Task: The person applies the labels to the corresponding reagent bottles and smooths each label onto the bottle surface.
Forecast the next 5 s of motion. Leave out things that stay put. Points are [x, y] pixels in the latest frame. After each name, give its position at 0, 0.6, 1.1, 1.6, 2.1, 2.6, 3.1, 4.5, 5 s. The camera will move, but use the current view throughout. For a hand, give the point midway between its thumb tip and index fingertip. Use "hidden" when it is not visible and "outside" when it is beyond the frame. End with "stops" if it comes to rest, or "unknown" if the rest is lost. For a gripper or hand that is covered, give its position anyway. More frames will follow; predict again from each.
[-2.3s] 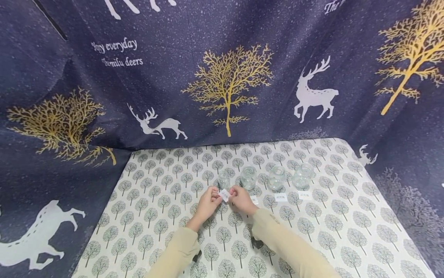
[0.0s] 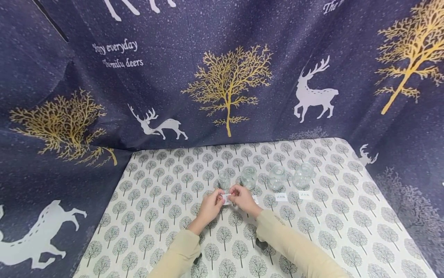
white printed label: [226, 198] [228, 200] [227, 202] [227, 205] [227, 206] [227, 207] [227, 208] [233, 198] [234, 202]

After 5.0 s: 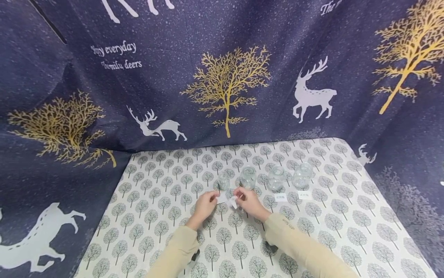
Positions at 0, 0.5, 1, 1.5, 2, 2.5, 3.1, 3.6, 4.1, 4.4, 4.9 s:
white printed label: [234, 202] [231, 203] [231, 206] [229, 199] [227, 193] [225, 189] [225, 187] [225, 186] [223, 188] stops
left hand: [217, 198] [224, 196] [228, 203] [224, 198] [222, 192] [221, 190] [221, 188] [220, 187] [220, 182] [220, 184] [217, 185]
right hand: [234, 199] [231, 200] [230, 200] [231, 196] [229, 190] [228, 187] [227, 186] [227, 183] [224, 181] stops

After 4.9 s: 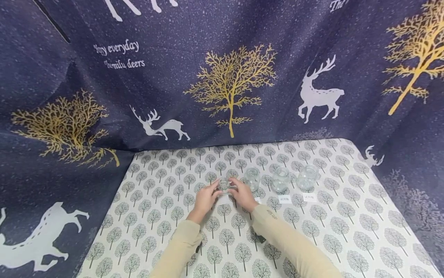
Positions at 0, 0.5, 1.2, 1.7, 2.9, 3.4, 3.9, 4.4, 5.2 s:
left hand: [221, 186] [221, 187] [221, 186] [219, 186] [220, 184] [218, 181] [241, 193] [250, 201] [251, 205]
right hand: [227, 185] [227, 186] [226, 187] [227, 186] [227, 187] [239, 195] [257, 196] [258, 200] [257, 203]

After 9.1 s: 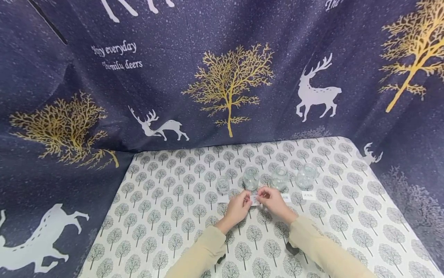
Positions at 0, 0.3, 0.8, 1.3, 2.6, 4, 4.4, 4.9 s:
white printed label: [255, 200] [255, 200] [255, 201] [257, 203] [256, 204] [260, 201] [265, 196] [266, 198]
right hand: [256, 199] [256, 199] [258, 199] [258, 200] [258, 201] [261, 198] [268, 192] [267, 195]

